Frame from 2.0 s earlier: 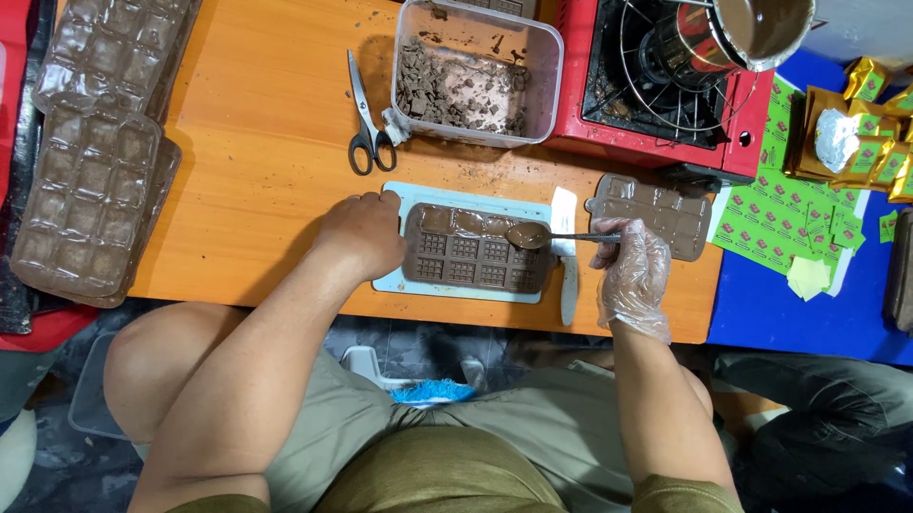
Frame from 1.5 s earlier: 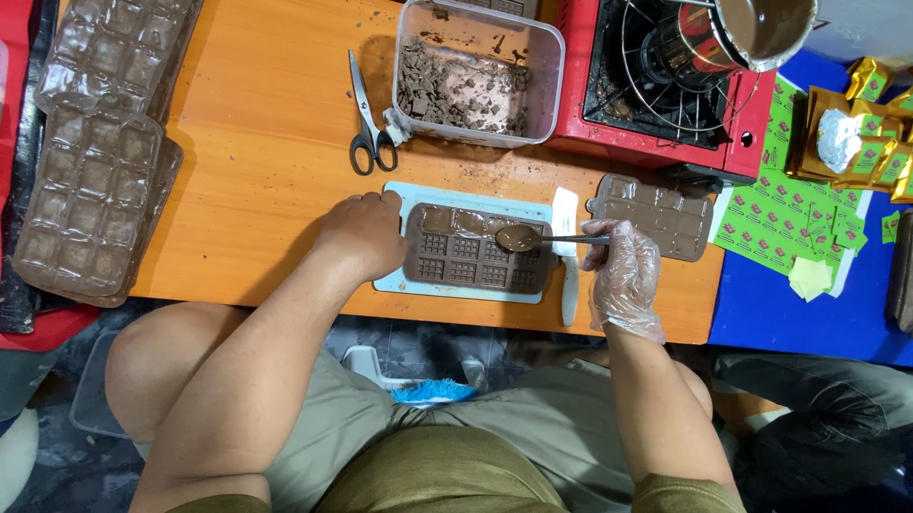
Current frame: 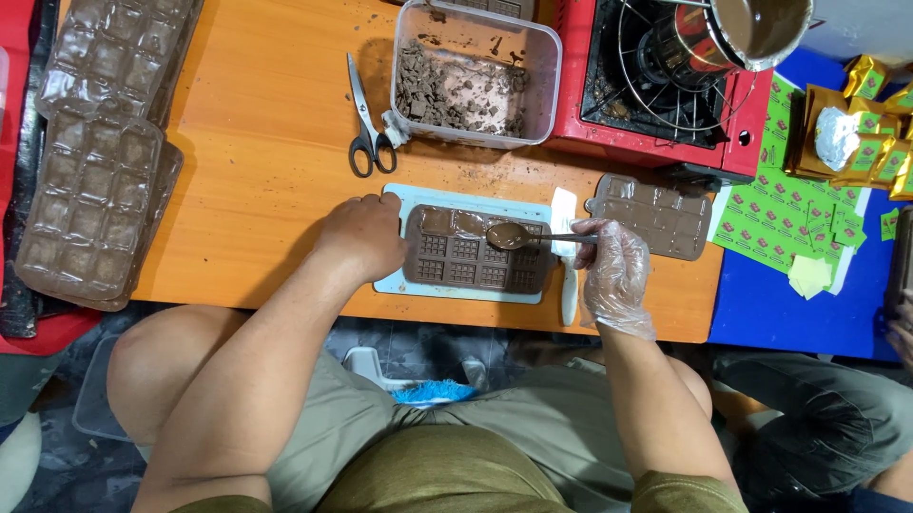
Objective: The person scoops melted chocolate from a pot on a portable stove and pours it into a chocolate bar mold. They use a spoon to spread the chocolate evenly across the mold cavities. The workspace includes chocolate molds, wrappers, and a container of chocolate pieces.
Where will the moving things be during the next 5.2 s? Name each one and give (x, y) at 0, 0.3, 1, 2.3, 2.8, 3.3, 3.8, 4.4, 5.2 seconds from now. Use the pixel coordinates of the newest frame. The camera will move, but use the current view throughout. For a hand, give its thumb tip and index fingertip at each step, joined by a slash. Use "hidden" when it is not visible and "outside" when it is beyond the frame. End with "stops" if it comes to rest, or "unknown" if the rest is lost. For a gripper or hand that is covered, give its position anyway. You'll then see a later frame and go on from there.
metal spoon: (542, 237) (562, 232) (573, 239) (567, 232) (568, 233) (570, 235) (568, 237) (569, 236) (563, 245)
right hand: (603, 223)/(576, 231) (634, 220)/(603, 223) (619, 233)/(585, 240) (591, 244)/(572, 239) (593, 244)/(574, 238) (596, 242)/(577, 237) (593, 243)/(578, 242) stops

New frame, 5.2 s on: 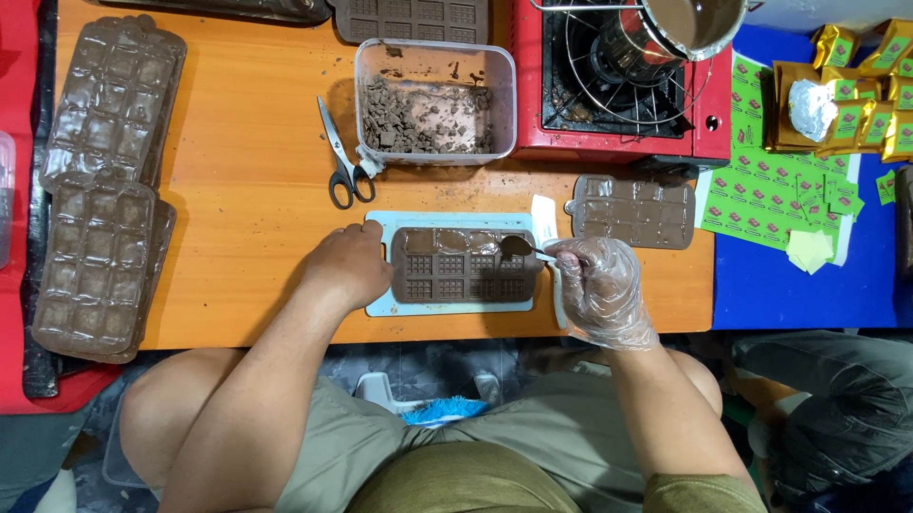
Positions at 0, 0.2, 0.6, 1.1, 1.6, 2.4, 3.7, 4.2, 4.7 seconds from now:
metal spoon: (538, 254) (542, 250) (544, 249) (541, 241) (548, 242) (550, 247) (555, 242) (558, 241) (599, 224)
right hand: (564, 249)/(550, 252) (565, 244)/(554, 251) (573, 242)/(555, 247) (571, 240)/(549, 242) (582, 236)/(561, 241) (587, 235)/(564, 243) (595, 233)/(569, 239) (598, 229)/(575, 237) (675, 205)/(652, 216)

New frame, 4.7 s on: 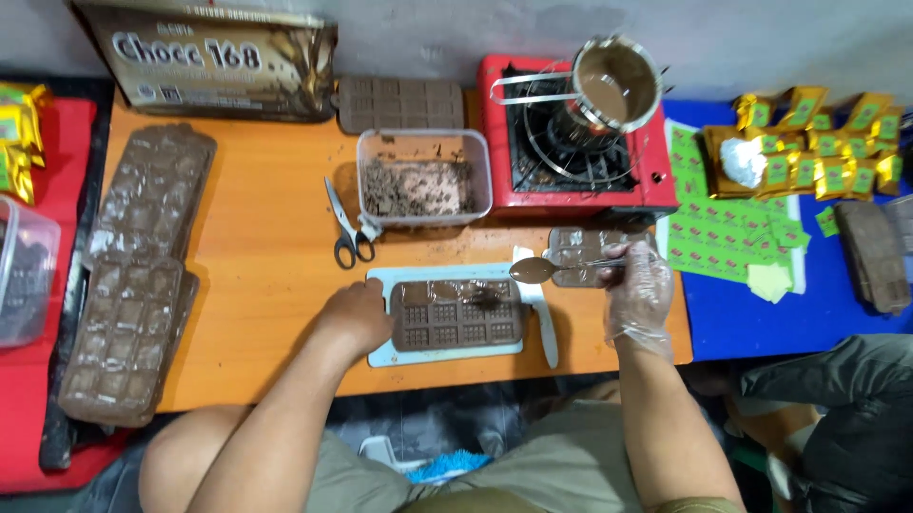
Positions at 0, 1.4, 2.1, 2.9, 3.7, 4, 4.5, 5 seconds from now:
metal spoon: (568, 266) (624, 97) (637, 114) (567, 265) (537, 284) stops
right hand: (628, 245)/(610, 256) (652, 90)/(642, 85) (682, 138)/(675, 127) (651, 244)/(621, 257) (584, 266)/(562, 283) (576, 265)/(555, 283) stops

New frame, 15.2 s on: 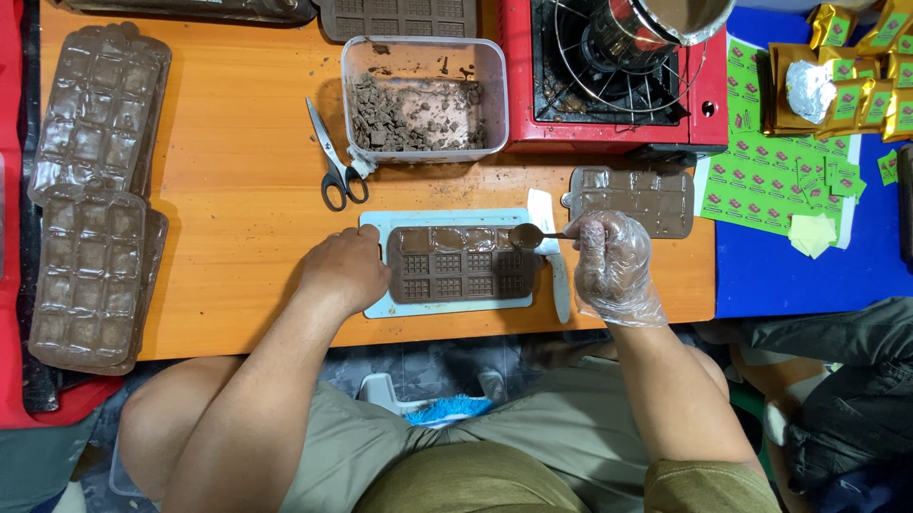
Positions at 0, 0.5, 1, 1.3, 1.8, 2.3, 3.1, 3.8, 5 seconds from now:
metal spoon: (548, 237) (553, 232) (558, 231) (551, 230) (558, 223) (602, 206) outside (698, 21) (737, 61)
right hand: (597, 218)/(570, 235) (611, 217)/(585, 234) (619, 214)/(590, 231) (608, 213)/(582, 229) (613, 201)/(587, 221) (691, 161)/(671, 180) (770, 1)/outside (738, 20)/(735, 6) (807, 86)/(789, 73)

